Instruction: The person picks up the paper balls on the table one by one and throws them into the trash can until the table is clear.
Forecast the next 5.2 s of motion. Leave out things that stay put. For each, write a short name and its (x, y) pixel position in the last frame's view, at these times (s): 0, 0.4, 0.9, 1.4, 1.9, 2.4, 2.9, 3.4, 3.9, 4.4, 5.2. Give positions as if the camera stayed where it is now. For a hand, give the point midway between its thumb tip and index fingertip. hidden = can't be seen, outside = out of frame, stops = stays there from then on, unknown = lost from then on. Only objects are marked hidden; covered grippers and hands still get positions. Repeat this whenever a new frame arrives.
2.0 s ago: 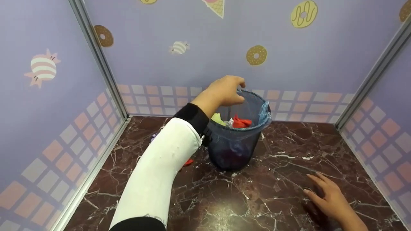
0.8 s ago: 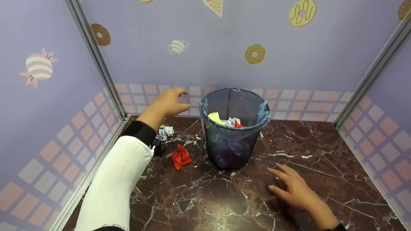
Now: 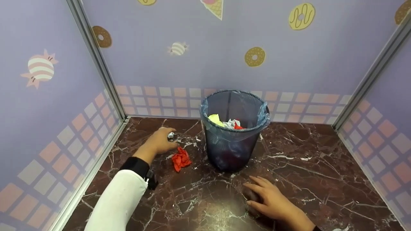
red crumpled paper ball: (181, 159) (183, 159) (184, 159) (183, 159) (177, 141) (180, 113) (204, 94) (232, 98) (243, 101) (227, 116) (227, 116)
left hand: (175, 134) (183, 147) (182, 157) (180, 158) (175, 141) (177, 115) (199, 96) (227, 98) (237, 102) (241, 94) (202, 92)
right hand: (243, 190) (242, 191) (242, 192) (242, 191) (254, 186) (270, 184) (293, 182) (305, 184) unknown

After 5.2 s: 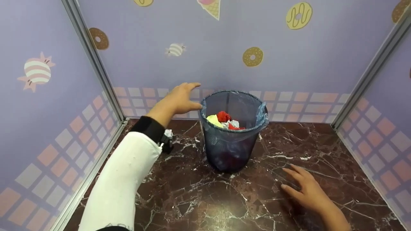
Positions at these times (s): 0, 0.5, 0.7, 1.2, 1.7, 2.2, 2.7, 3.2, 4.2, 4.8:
purple crumpled paper ball: (153, 142) (153, 142) (153, 142) (159, 140) (161, 145) (158, 146) (155, 142) (153, 122) (205, 94) (239, 96)
left hand: (200, 93) (167, 111) (161, 119) (161, 136) (161, 143) (156, 148) (153, 144) (152, 123) (203, 95) (237, 95)
right hand: (279, 174) (253, 176) (247, 179) (242, 185) (242, 186) (242, 186) (246, 182) (270, 174) (316, 182) (313, 184)

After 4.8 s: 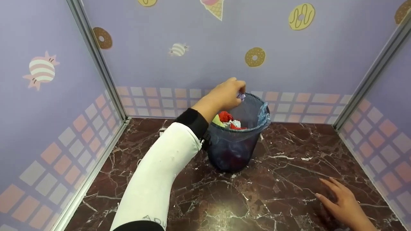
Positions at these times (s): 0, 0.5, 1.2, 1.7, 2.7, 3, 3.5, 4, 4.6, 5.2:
purple crumpled paper ball: (241, 96) (243, 97) (247, 123) stops
white crumpled paper ball: (162, 132) (162, 132) (162, 132) (162, 132) (162, 132) (170, 133) (171, 134) (170, 140) (168, 137) (169, 108)
left hand: (239, 95) (242, 95) (226, 89) (187, 93) (168, 132) (170, 133) (170, 135) (168, 138) (167, 136) (168, 109)
right hand: (314, 184) (313, 184) (310, 184) (300, 178) (256, 183) (256, 184) (258, 183) (259, 184) (261, 182) (287, 177)

